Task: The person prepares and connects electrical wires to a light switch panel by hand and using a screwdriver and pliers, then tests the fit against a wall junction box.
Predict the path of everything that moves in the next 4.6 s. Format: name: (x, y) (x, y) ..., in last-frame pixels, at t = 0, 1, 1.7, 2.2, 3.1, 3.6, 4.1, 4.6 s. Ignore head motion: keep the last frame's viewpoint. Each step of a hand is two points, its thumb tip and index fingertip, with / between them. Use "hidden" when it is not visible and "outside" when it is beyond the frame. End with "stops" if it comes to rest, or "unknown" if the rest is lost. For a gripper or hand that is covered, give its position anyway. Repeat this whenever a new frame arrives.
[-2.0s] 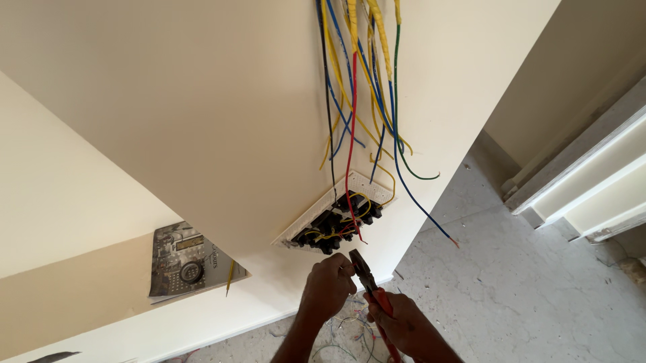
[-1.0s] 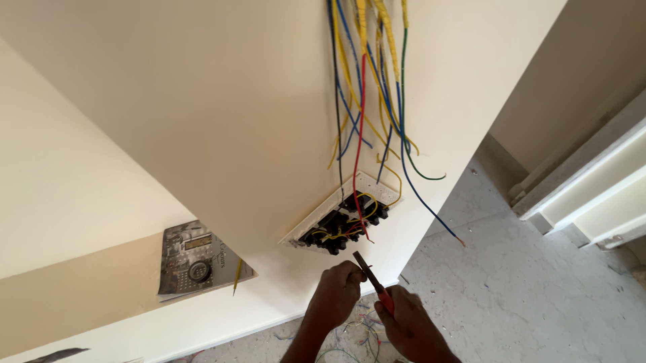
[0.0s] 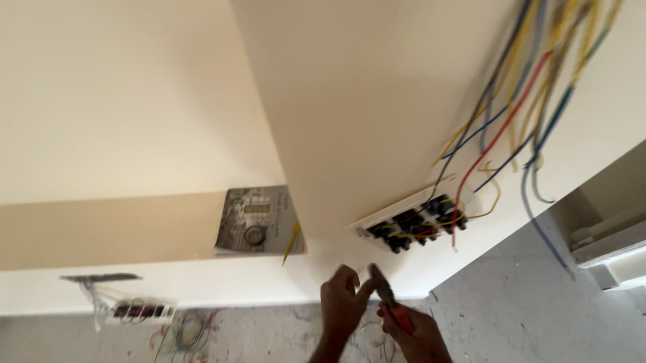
red-handled pliers: (390, 299) (273, 216) (281, 229) stops
long red wire: (489, 144) (489, 144) (487, 151) (493, 159) (524, 170) (509, 169) (497, 168) (509, 175)
short red wire piece: hidden (261, 292) (411, 268) (443, 270) (444, 285) (445, 292) (420, 315) (430, 307)
left hand: (367, 277)/(353, 287) (260, 298)/(266, 296) (406, 271)/(408, 276) (438, 272)/(441, 263) (451, 280)/(456, 276) (444, 272)/(445, 272) (446, 274)/(445, 273) (450, 281)/(450, 282)
right hand: (388, 316)/(385, 314) (271, 249)/(285, 225) (445, 254)/(451, 241) (445, 268)/(445, 258) (451, 292)/(463, 280) (454, 279)/(463, 271) (453, 280)/(441, 289) (452, 298)/(465, 286)

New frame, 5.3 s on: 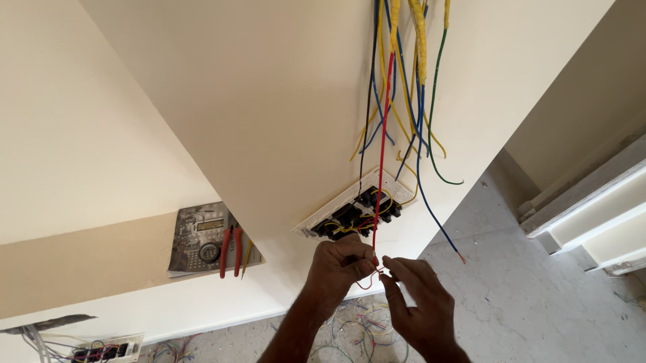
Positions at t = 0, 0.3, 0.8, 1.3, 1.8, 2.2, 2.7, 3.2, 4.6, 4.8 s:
yellow screwdriver: (247, 256) (247, 256) (247, 256) (247, 256) (247, 256) (247, 256) (247, 256) (247, 256) hidden (355, 277)
long red wire: (382, 159) (383, 160) (383, 158) (376, 157) (377, 158) (377, 158) (378, 154) (371, 150) (384, 140) (377, 139)
short red wire piece: (364, 286) (367, 294) (366, 291) (363, 292) (362, 295) (358, 296) (353, 296) (332, 299) (332, 245) (343, 248)
left hand: (376, 264)/(374, 264) (377, 265)/(376, 266) (377, 263)/(374, 263) (367, 259)/(365, 261) (370, 263)/(369, 262) (367, 261)/(366, 260) (369, 260)/(367, 261) (350, 261)/(351, 263) (333, 286)/(336, 279) (344, 284)/(344, 280)
right hand: (385, 279)/(389, 261) (388, 272)/(386, 276) (378, 282)/(390, 265) (378, 276)/(374, 275) (378, 274)/(382, 271) (377, 279)/(383, 265) (379, 268)/(376, 272) (361, 268)/(365, 268) (323, 271)/(324, 260) (337, 284)/(340, 267)

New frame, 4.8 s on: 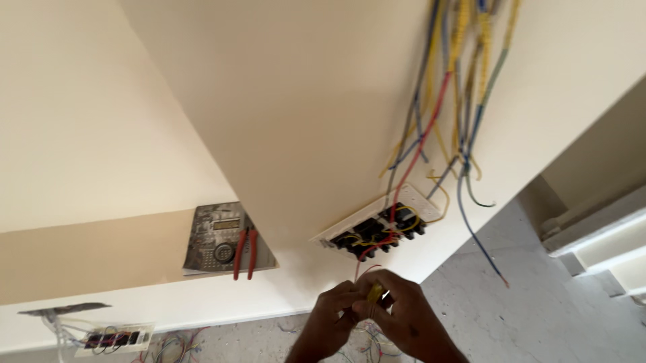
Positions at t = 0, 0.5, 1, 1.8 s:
yellow screwdriver: (374, 293) (421, 288) (470, 304) (471, 306)
white switch panel with black switches: (376, 226) (381, 232) (378, 281) (373, 290)
long red wire: (415, 158) (418, 175) stops
short red wire piece: (369, 268) (395, 362) stops
left hand: (365, 302)/(365, 297) (350, 259)/(349, 264) (334, 277)/(344, 287) (328, 283)/(341, 285)
right hand: (359, 304)/(363, 285) (422, 295)/(432, 281) (462, 303)/(503, 295) (460, 303)/(487, 295)

